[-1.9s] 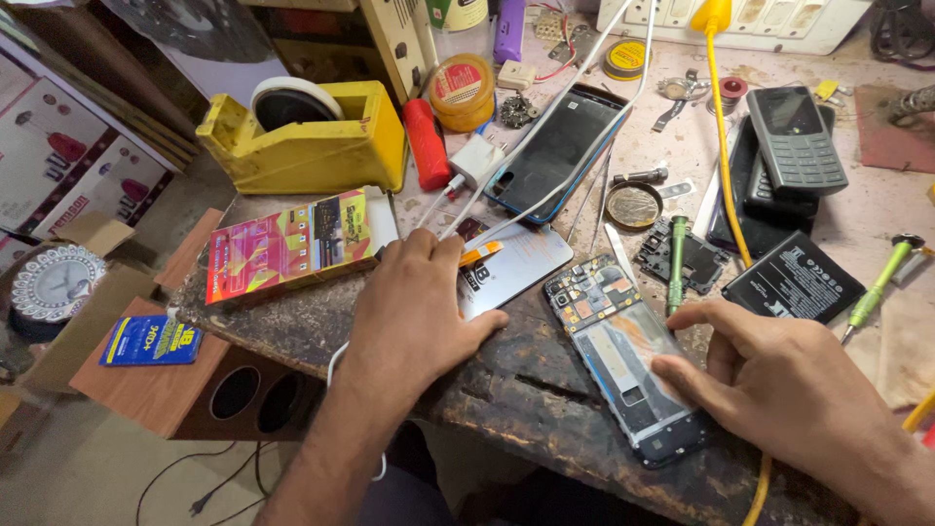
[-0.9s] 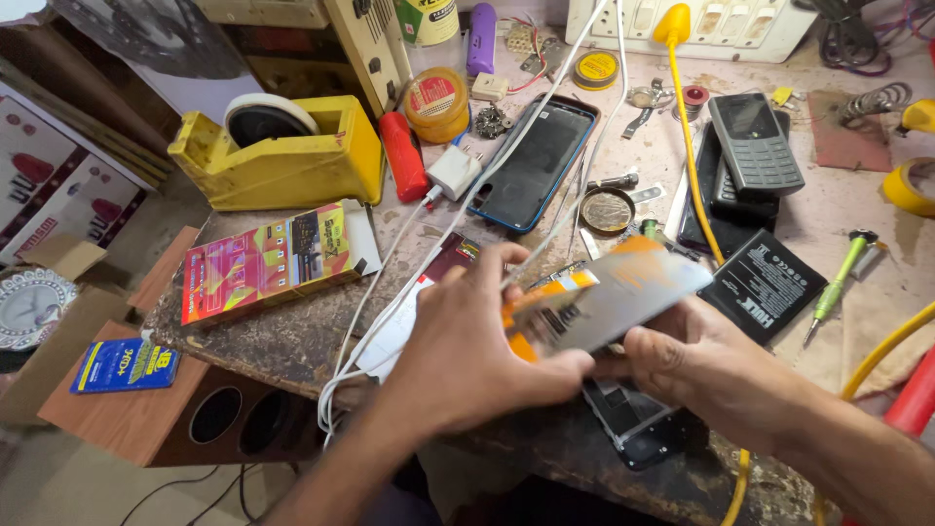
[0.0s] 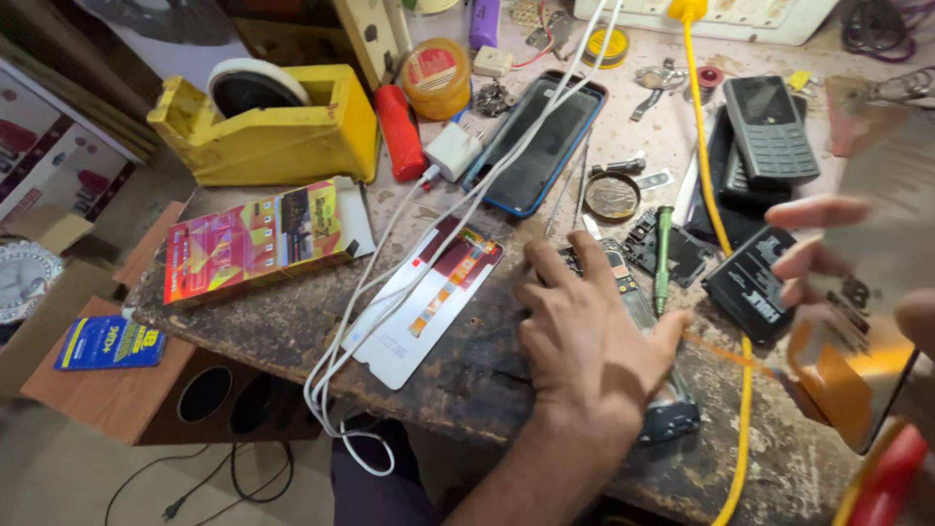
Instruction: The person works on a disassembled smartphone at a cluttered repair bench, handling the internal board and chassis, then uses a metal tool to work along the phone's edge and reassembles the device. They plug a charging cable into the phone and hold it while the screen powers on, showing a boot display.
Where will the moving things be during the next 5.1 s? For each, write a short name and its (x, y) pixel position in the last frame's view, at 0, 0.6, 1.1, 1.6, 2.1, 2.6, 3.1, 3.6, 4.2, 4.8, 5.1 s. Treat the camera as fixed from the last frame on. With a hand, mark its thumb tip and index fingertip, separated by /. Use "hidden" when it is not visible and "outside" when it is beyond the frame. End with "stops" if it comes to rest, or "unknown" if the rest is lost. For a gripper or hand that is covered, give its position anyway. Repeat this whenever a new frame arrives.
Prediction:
replacement phone display with orange flex cable: (869, 278) (789, 287) (753, 313) (754, 317) (772, 305) (761, 282) (674, 325) (674, 325) (567, 251) hidden hidden
smartphone chassis with circuit board: (637, 329) (545, 308) (584, 291) (580, 290) (598, 296) (633, 308) (643, 321) (633, 308) (565, 266) (586, 231) (587, 230)
left hand: (680, 313)/(562, 233) (557, 278)/(578, 212) (564, 267)/(553, 182) (570, 283)/(542, 174) (630, 304)/(555, 178) (664, 355)/(583, 189) (676, 392)/(619, 204) (663, 377)/(621, 195) (509, 241)/(472, 195) (533, 249)/(500, 184) (586, 282)/(518, 175)
right hand: (862, 284)/(750, 212) (875, 252)/(732, 237) (752, 317)/(775, 214) (752, 330)/(775, 217) (732, 351)/(813, 201) (734, 345)/(808, 208) (689, 402)/(715, 268) (676, 417)/(667, 290) (665, 333)/(670, 271) (695, 298)/(665, 266) (682, 304)/(659, 277)

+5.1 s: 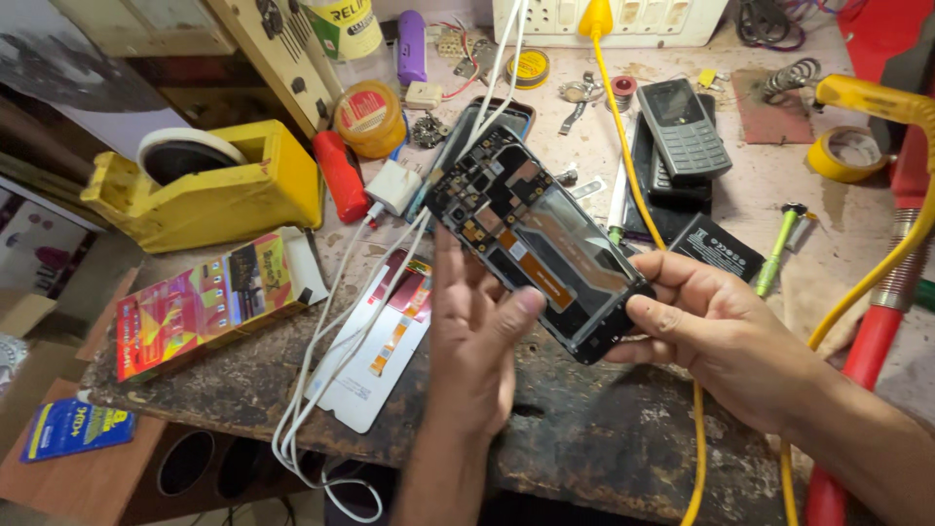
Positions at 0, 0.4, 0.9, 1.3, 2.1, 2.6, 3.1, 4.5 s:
smartphone chassis with circuit board: (538, 243) (539, 253) (536, 261) (532, 265) (545, 268) (550, 273) (583, 309) (581, 336)
left hand: (538, 295)/(461, 200) (553, 297)/(465, 199) (549, 297)/(484, 214) (548, 302)/(507, 244) (556, 298)/(512, 227) (528, 270)/(532, 241) (567, 295)/(570, 266) (568, 309)/(575, 283)
right hand: (638, 300)/(614, 277) (626, 329)/(605, 294) (617, 332)/(582, 290) (611, 332)/(579, 293) (618, 334)/(586, 299) (613, 340)/(575, 300) (649, 316)/(676, 246) (605, 344)/(606, 306)

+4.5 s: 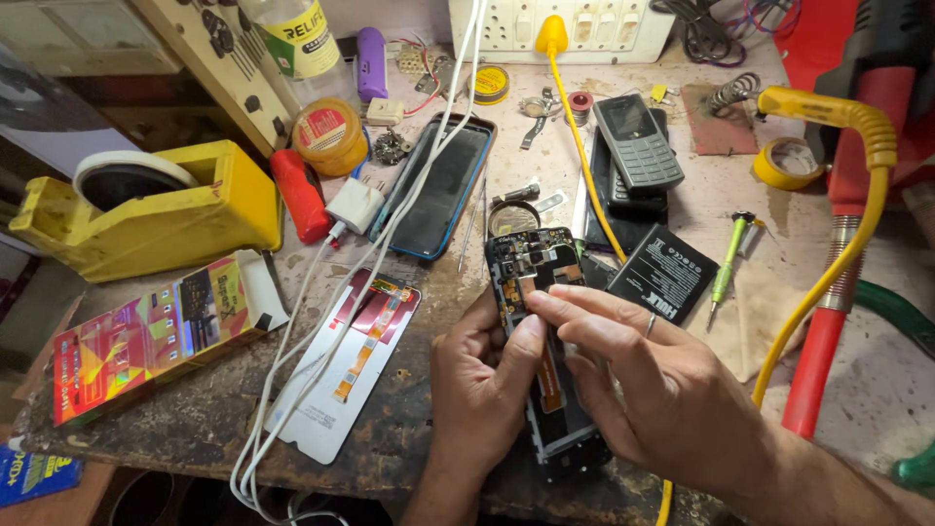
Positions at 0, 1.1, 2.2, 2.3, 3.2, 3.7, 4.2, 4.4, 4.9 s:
smartphone chassis with circuit board: (549, 348) (566, 347) (566, 348) (568, 348) (568, 349) (568, 346) (547, 331) (502, 326) (498, 303)
left hand: (536, 321)/(542, 295) (556, 321)/(560, 290) (556, 321)/(560, 289) (556, 319)/(560, 291) (556, 323)/(560, 287) (556, 337)/(560, 292) (525, 313)/(528, 278) (471, 289)/(477, 267) (482, 303)/(462, 254)
right hand: (573, 355)/(570, 319) (579, 350)/(599, 305) (584, 350)/(598, 312) (581, 351)/(602, 310) (581, 351)/(598, 314) (586, 350)/(584, 323) (637, 364)/(608, 280) (673, 257)/(673, 206) (617, 298)/(622, 257)

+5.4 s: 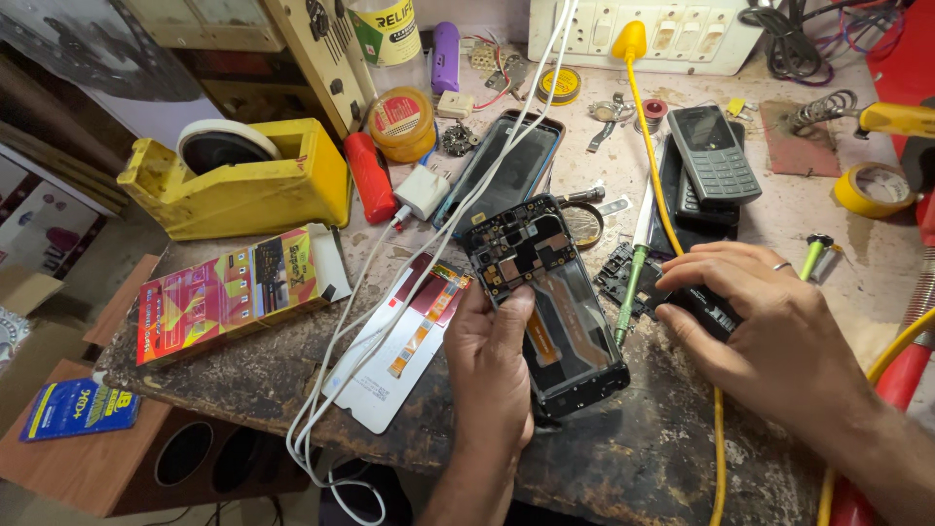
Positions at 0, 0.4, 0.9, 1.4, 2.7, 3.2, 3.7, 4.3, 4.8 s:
smartphone chassis with circuit board: (548, 307) (557, 303) (550, 302) (542, 293) (581, 298) (583, 295) (582, 298) (586, 300) (596, 307)
black phone battery: (709, 307) (709, 307) (709, 307) (727, 288) (622, 314) (616, 309) (609, 309) (613, 311) (623, 320)
left hand: (522, 295)/(522, 264) (533, 293)/(529, 261) (530, 301)/(518, 262) (512, 293)/(495, 255) (547, 303)/(550, 266) (535, 298)/(554, 263) (568, 310)/(550, 263) (576, 315)/(561, 280) (599, 332)/(574, 270)
right hand: (667, 314)/(673, 283) (657, 320)/(660, 292) (725, 277)/(708, 239) (694, 336)/(750, 205) (624, 372)/(637, 281) (611, 377)/(628, 277) (670, 333)/(670, 257) (689, 316)/(669, 294) (680, 330)/(663, 293)

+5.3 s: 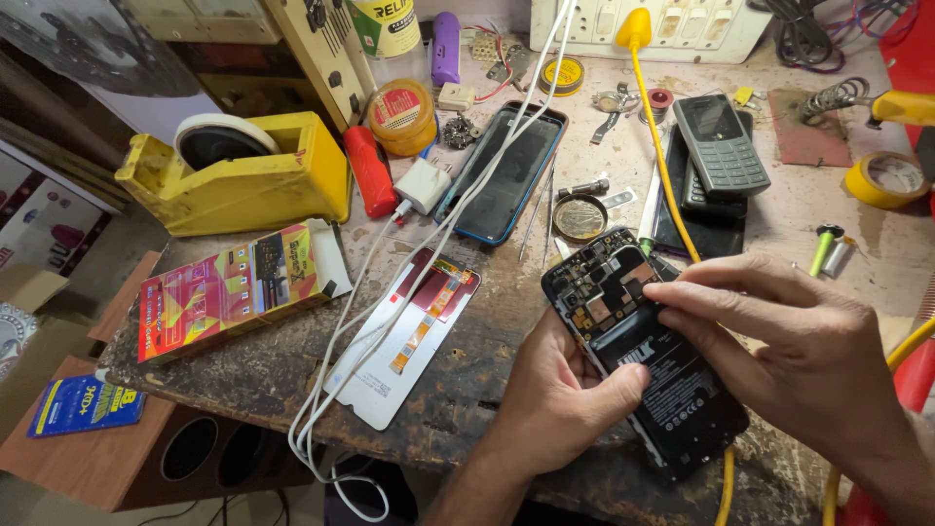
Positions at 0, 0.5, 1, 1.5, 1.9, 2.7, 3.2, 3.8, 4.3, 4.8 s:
replacement phone display with orange flex cable: hidden hidden hidden hidden hidden (614, 351) (611, 337) (630, 373) (661, 384) (674, 385)
smartphone chassis with circuit board: (643, 351) (640, 357) (636, 363) (635, 371) (619, 331) (624, 340) (620, 327) (630, 359) (660, 368) (674, 371)
black phone battery: (660, 380) (653, 386) (655, 392) (652, 399) (645, 356) hidden hidden hidden hidden hidden
metal tweezers: hidden hidden hidden hidden hidden hidden hidden (579, 287) (579, 287) (572, 263)
left hand: (643, 370)/(633, 291) (641, 373)/(632, 306) (632, 374)/(628, 301) (636, 382)/(633, 313) (616, 349)/(606, 272) (613, 329)/(582, 287) (611, 319)/(578, 284) (602, 369)/(577, 336) (603, 371)/(595, 342) (613, 370)/(597, 350)
right hand: (668, 322)/(656, 279) (696, 356)/(649, 305) (687, 346)/(653, 303) (694, 365)/(647, 312) (625, 421)/(624, 285) (661, 373)/(632, 334) (647, 371)/(650, 315) (659, 391)/(637, 349) (702, 355)/(673, 321) (579, 286)/(601, 277)

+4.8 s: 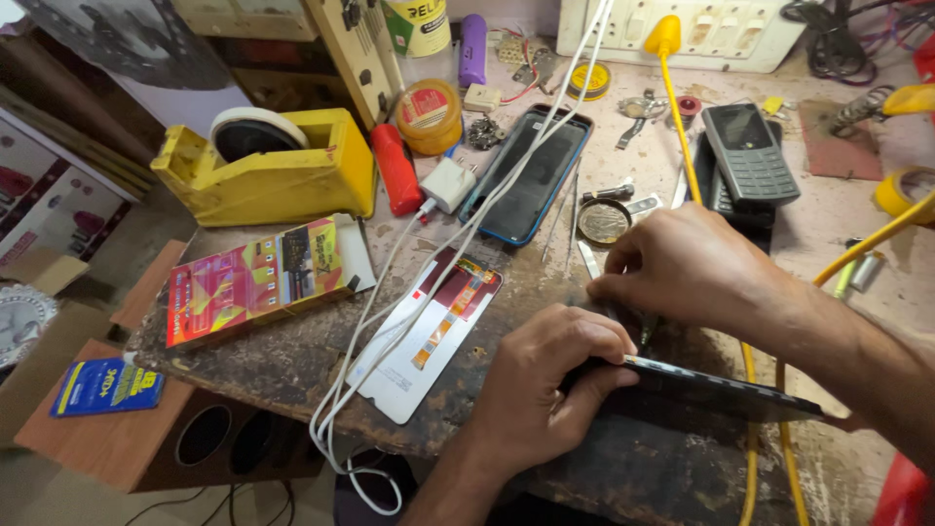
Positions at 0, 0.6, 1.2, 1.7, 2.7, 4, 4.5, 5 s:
metal tweezers: (593, 267) (678, 196) (682, 267) (659, 270) (644, 272) stops
left hand: (631, 375)/(617, 355) (635, 378)/(618, 355) (633, 380)/(616, 352) (633, 382)/(618, 353) (630, 380)/(611, 354) (629, 379)/(597, 323) stops
right hand: (596, 290)/(619, 282) (688, 202)/(679, 166) (683, 285)/(666, 283) (651, 291)/(638, 286) (633, 297)/(625, 286) stops

